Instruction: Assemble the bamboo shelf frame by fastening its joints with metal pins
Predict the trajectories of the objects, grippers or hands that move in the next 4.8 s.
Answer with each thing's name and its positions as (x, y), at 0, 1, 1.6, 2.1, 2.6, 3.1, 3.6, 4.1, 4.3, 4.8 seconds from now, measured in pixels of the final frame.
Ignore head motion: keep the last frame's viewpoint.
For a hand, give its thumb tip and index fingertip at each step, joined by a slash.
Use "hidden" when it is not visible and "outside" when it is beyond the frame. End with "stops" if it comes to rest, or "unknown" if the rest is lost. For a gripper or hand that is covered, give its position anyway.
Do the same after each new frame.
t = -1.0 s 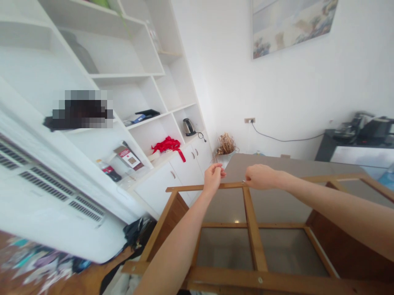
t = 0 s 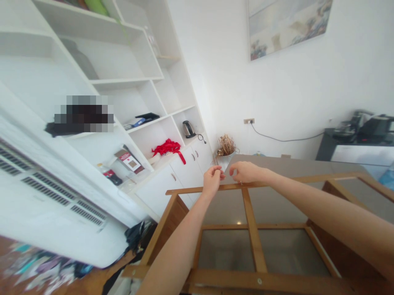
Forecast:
bamboo shelf frame: (254, 234) (254, 234) (256, 240) (265, 225) (276, 230) (292, 238) stops
small metal hex key: (228, 168) (239, 190) (262, 180) (391, 242) outside outside outside outside outside outside
left hand: (220, 172)/(222, 168) (220, 172)/(222, 169) (236, 182)/(233, 185) (244, 168)/(233, 177) unknown
right hand: (237, 177)/(233, 177) (244, 183)/(244, 188) (265, 180)/(260, 184) outside/(383, 239) outside outside outside outside outside outside

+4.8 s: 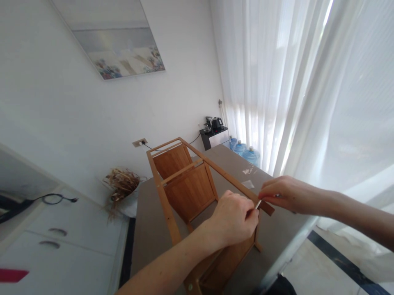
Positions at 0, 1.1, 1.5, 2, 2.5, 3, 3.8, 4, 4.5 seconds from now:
small metal hex key: (259, 204) (258, 202) (260, 202) (258, 207) (262, 210) (262, 201) (264, 185) hidden hidden
left hand: (257, 212)/(248, 224) (256, 212)/(257, 206) (258, 207)/(264, 212) (252, 200)/(258, 213) (252, 206)/(257, 211) (256, 202)/(266, 194) (264, 192)/(266, 194) (264, 194)/(261, 199) (267, 195)/(267, 201)
right hand: (265, 200)/(270, 212) (268, 212)/(261, 205) (266, 212)/(263, 206) (253, 209)/(264, 211) (265, 213)/(261, 210) (271, 195)/(264, 200) (270, 186)/(258, 179) (280, 192)/(270, 190) (267, 207)/(282, 221)

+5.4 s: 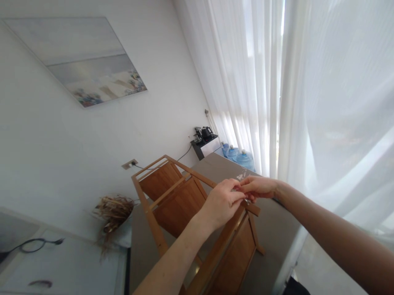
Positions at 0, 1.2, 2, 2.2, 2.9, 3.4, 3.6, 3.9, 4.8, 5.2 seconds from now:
small metal hex key: (245, 197) (247, 199) (249, 217) (249, 211) (249, 194) (247, 202) (248, 203) (256, 194) (264, 201) (265, 202)
left hand: (244, 199)/(247, 201) (242, 196)/(252, 194) (250, 203)/(250, 201) (245, 205)/(245, 204) (248, 199)/(255, 200) (240, 200)/(247, 201) (243, 206)/(248, 210) (247, 205)/(249, 207) (251, 203)/(248, 207) (250, 202)/(248, 206)
right hand: (239, 194)/(243, 199) (249, 190)/(254, 197) (257, 206)/(251, 210) (252, 204)/(251, 214) (256, 192)/(249, 195) (254, 206)/(252, 209) (253, 203)/(256, 215) (259, 198)/(258, 202) (268, 204)/(265, 209) (269, 203)/(267, 209)

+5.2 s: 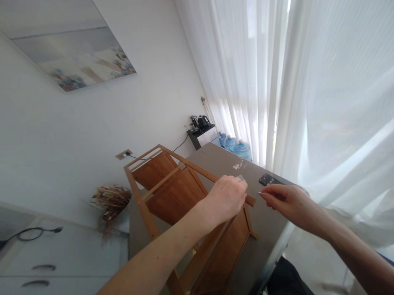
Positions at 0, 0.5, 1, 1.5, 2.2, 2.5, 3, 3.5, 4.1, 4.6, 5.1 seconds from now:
small metal hex key: (260, 193) (254, 195) hidden hidden hidden hidden hidden hidden (245, 189) (241, 195) (241, 195)
left hand: (245, 193)/(242, 198) (245, 192)/(239, 197) (241, 197)/(237, 200) (237, 207)/(227, 209) (243, 197)/(244, 201) (243, 198)/(242, 199) (245, 196)/(242, 201) (243, 194)/(238, 200) (233, 190)/(239, 191) (236, 200)/(244, 200) (238, 200)/(244, 200)
right hand: (264, 195)/(261, 200) (256, 195)/(253, 203) (243, 189)/(240, 196) (240, 188)/(238, 195) (240, 191)/(239, 197) (239, 192)/(239, 197) (239, 193)/(239, 196) (239, 192)/(237, 196) (252, 192)/(246, 190) (246, 197)/(244, 200) (247, 198)/(244, 200)

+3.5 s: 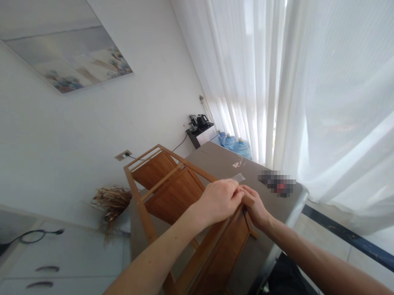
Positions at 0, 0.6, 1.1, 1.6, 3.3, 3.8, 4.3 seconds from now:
small metal hex key: hidden (244, 187) (240, 193) (240, 194) (233, 189) (227, 189) (226, 182)
left hand: (242, 192)/(237, 198) (231, 188)/(238, 189) (234, 198)/(242, 199) (236, 199)/(242, 199) (234, 194)/(237, 199) (226, 190)/(234, 193) (224, 188)/(231, 185)
right hand: (237, 191)/(236, 194) (250, 190)/(245, 188) (245, 195)/(242, 198) (245, 196)/(243, 198) (243, 199)/(250, 206) (240, 188)/(244, 199) (242, 188)/(242, 194)

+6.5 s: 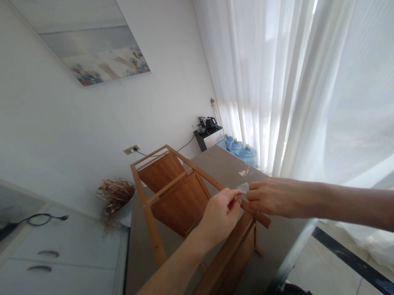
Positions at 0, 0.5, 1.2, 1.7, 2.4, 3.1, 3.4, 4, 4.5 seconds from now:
small metal hex key: (244, 193) (271, 227) (252, 213) (243, 204) (271, 228) (265, 227) (257, 220) (245, 201) (248, 205)
left hand: (240, 202)/(244, 195) (242, 205)/(240, 213) (247, 217)/(243, 228) (244, 204)/(250, 201) (241, 202)/(243, 204) (264, 233)/(250, 236) (253, 230)/(248, 237) (242, 204)/(248, 207) (242, 206)/(247, 207)
right hand: (259, 206)/(259, 214) (262, 216)/(264, 224) (254, 210)/(258, 217) (258, 207)/(253, 217) (261, 218)/(267, 226) (254, 216)/(259, 222) (253, 213)/(260, 220) (258, 207)/(257, 215) (263, 210)/(266, 221)

